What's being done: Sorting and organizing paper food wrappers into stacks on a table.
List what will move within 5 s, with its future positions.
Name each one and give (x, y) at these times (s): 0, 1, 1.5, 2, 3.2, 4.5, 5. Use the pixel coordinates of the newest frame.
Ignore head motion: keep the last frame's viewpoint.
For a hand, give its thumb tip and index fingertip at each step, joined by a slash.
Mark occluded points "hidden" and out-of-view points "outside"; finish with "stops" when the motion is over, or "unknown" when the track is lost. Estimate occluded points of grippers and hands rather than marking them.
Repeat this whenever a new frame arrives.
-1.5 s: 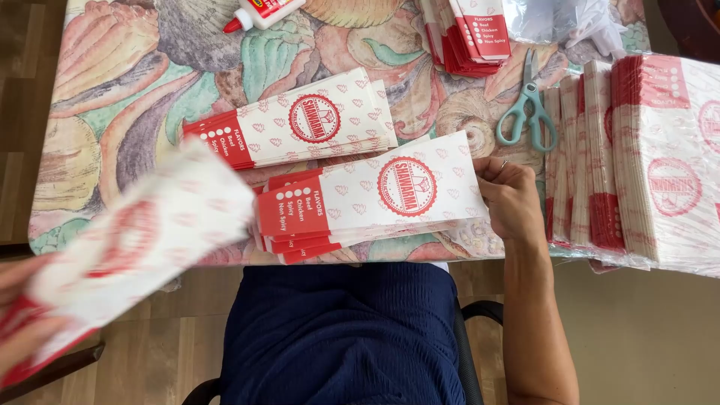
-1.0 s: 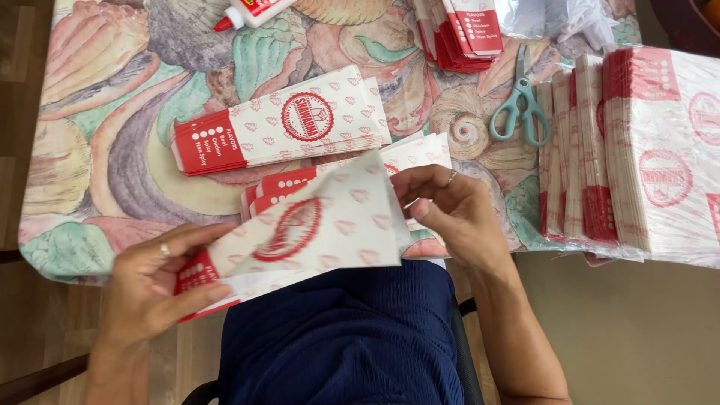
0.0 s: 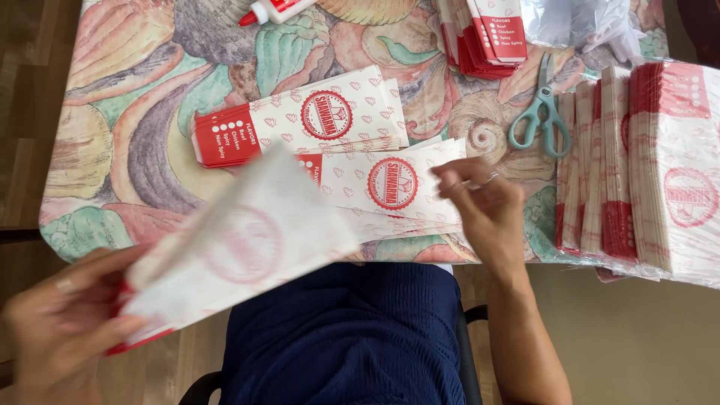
nested red and white shawarma wrappers: (231, 253) (166, 227) (367, 196) (364, 202) (364, 202) hidden hidden
nested red and white shawarma wrappers: (299, 119) (299, 119) (299, 119) (291, 115) (352, 194) (103, 224) (321, 233)
left hand: (147, 322)/(143, 248) (75, 326)/(70, 247) (266, 148)/(256, 117) (257, 118)/(253, 94) (309, 239)/(311, 171) (58, 331)/(64, 310) (269, 297)/(265, 214)
right hand: (443, 176)/(435, 181) (461, 158)/(452, 152) (467, 184)/(463, 190) (380, 232)/(370, 191) (447, 188)/(447, 165) (478, 167)/(472, 165) (415, 218)/(423, 207)

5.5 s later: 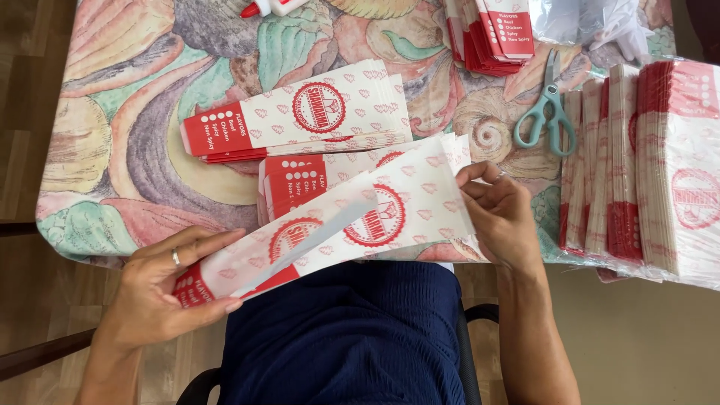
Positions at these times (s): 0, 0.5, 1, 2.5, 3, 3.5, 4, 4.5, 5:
nested red and white shawarma wrappers: (287, 245) (371, 192) (383, 166) (244, 225) (338, 230) (103, 204) (386, 220) (379, 210) (379, 210)
red and white shawarma wrapper: (366, 219) (635, 195) (433, 203) (375, 197) hidden hidden hidden hidden hidden
red and white shawarma wrapper: hidden hidden hidden hidden hidden (371, 206) (359, 182) hidden hidden
nested red and white shawarma wrappers: (292, 114) (292, 114) (292, 114) (292, 114) (292, 114) (292, 114) (292, 114) (294, 110) (307, 110)
left hand: (242, 300)/(235, 229) (341, 236)/(346, 168) (387, 294)/(338, 137) (189, 288)/(173, 209) (295, 287)/(281, 204) (38, 321)/(39, 308) (311, 208)/(295, 141) (301, 141)/(274, 94) (296, 130)/(276, 65)
right hand: (459, 195)/(457, 188) (716, 244)/outside (530, 204)/(548, 176) (470, 175)/(468, 175) (436, 201)/(448, 231) (487, 162)/(484, 149) (470, 190)/(463, 200) (375, 229)/(366, 187) (402, 209)/(401, 163)

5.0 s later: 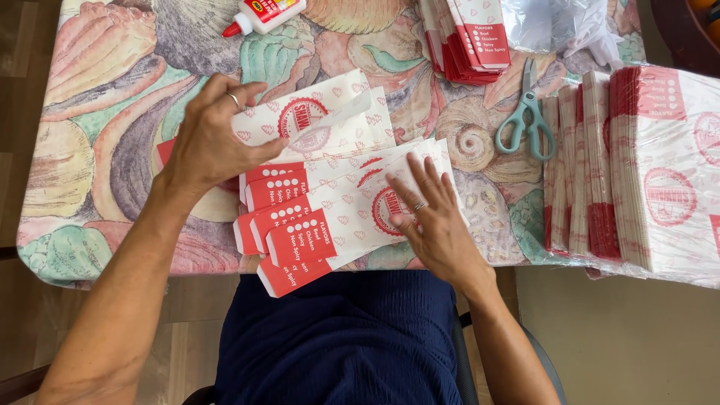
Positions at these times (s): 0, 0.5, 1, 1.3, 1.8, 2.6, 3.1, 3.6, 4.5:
nested red and white shawarma wrappers: (292, 126) (331, 177) (349, 195) (345, 202) (335, 216) (303, 249) (249, 264) (268, 266) (114, 277)
red and white shawarma wrapper: hidden hidden hidden hidden hidden hidden (378, 217) (361, 198) hidden
left hand: (283, 145)/(261, 83) (314, 204)/(301, 135) (325, 248)/(314, 158) (301, 240)/(307, 172) (289, 260)/(282, 192) (262, 293)/(261, 232) (201, 315)/(190, 254) (219, 321)/(208, 254) (71, 377)/(47, 288)
right hand: (390, 219)/(388, 174) (419, 166)/(431, 155) (435, 179)/(439, 171) (436, 183)/(435, 177) (421, 189)/(426, 182) (393, 230)/(401, 210) (452, 206)/(437, 198) (419, 202)/(419, 197) (466, 166)/(462, 159)

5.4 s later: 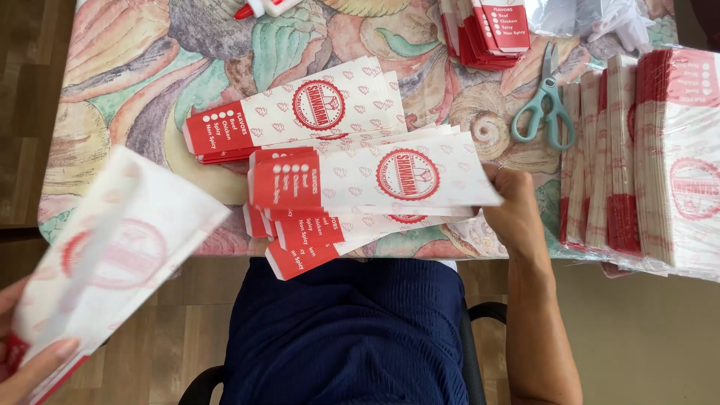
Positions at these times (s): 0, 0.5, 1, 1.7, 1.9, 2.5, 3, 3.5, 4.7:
nested red and white shawarma wrappers: (112, 261) (306, 253) (76, 237) (370, 189) (368, 195) (368, 195) (368, 195) (368, 195) hidden
red and white shawarma wrapper: (377, 177) (357, 171) hidden hidden hidden hidden hidden hidden hidden
red and white shawarma wrapper: hidden hidden (370, 173) (357, 157) hidden hidden hidden hidden hidden
nested red and white shawarma wrappers: (292, 113) (292, 113) (292, 113) (292, 113) (292, 113) (304, 90) (305, 74) (359, 149) (357, 192)
left hand: (75, 346)/(43, 273) (258, 299)/(249, 231) (91, 340)/(66, 269) (267, 175)/(252, 128) (270, 141)/(249, 85) (248, 93)/(235, 84) (257, 88)/(248, 81) (315, 208)/(294, 121) (298, 237)/(302, 181)
right hand: (486, 205)/(472, 206) (402, 220)/(399, 216) (464, 175)/(463, 174) (469, 184)/(455, 185) (435, 182)/(443, 146) (397, 196)/(405, 146) (412, 115)/(425, 86) (432, 139)/(453, 109) (434, 191)/(449, 172)

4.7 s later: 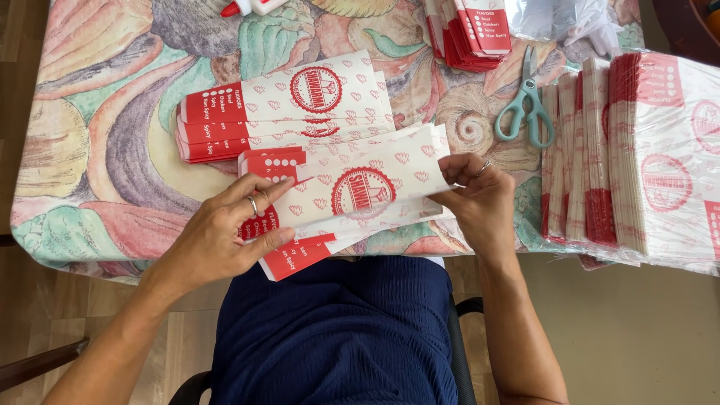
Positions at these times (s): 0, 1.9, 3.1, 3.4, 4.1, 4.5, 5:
nested red and white shawarma wrappers: (347, 191) (113, 252) (180, 226) (318, 236) (123, 214) (334, 209) (348, 198)
left hand: (289, 236)/(292, 181) (30, 381)/(7, 290) (111, 344)/(87, 260) (254, 300)/(247, 224) (46, 348)/(29, 256) (245, 259)/(258, 191) (270, 140)/(255, 62)
right hand: (422, 189)/(437, 170) (462, 160)/(454, 154) (463, 152)/(451, 146) (411, 207)/(414, 192) (455, 147)/(453, 140) (429, 189)/(430, 187) (410, 187)/(412, 143)

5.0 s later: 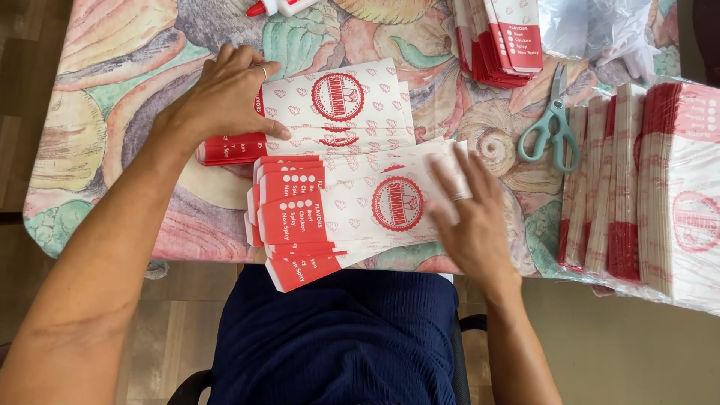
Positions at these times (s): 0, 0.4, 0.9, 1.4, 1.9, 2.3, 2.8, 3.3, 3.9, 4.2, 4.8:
nested red and white shawarma wrappers: (309, 99) (306, 102) (317, 68) (349, 166) (230, 231) (135, 213) (335, 259) (119, 246) (318, 270) (281, 279) (249, 275)
red and white shawarma wrapper: hidden hidden hidden hidden (410, 196) (362, 196) (362, 196) hidden hidden hidden hidden
red and white shawarma wrapper: hidden hidden hidden hidden hidden hidden hidden (374, 191) (353, 188) hidden hidden
red and white shawarma wrapper: hidden hidden hidden hidden hidden hidden hidden hidden hidden (385, 237) (372, 214)
left hand: (287, 142)/(277, 61) (276, 144)/(269, 80) (272, 126)/(272, 74) (286, 215)/(295, 140) (170, 281)/(172, 206) (60, 336)/(75, 245) (268, 307)/(274, 229) (44, 337)/(34, 259) (249, 319)/(251, 244) (211, 330)/(208, 257) (155, 342)/(156, 257)
right hand: (426, 202)/(433, 157) (388, 228)/(392, 175) (438, 175)/(450, 131) (446, 155)/(457, 148) (485, 180)/(490, 159) (487, 171)/(486, 158) (434, 218)/(435, 208) (473, 191)/(473, 183) (420, 230)/(421, 226) (447, 214)/(446, 207) (481, 186)/(465, 187)

